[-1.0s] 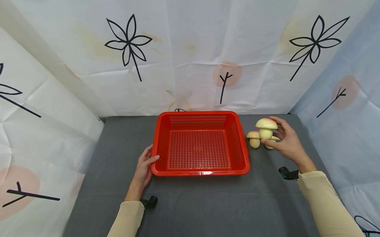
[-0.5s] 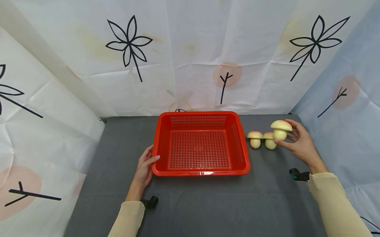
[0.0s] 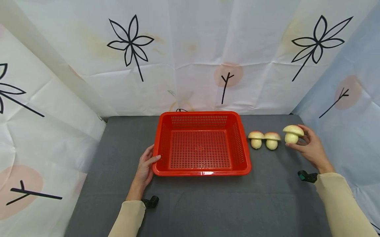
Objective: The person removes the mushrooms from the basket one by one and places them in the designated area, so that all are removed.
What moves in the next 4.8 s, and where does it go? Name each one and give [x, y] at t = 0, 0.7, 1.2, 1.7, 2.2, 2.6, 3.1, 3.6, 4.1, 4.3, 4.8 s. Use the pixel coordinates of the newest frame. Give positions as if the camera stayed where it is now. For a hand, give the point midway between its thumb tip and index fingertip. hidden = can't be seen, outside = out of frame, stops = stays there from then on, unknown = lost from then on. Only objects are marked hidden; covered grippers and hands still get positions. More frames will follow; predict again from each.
yellow toy mushroom: [293, 134] [291, 141] stops
right hand: [293, 134] [292, 142] stops

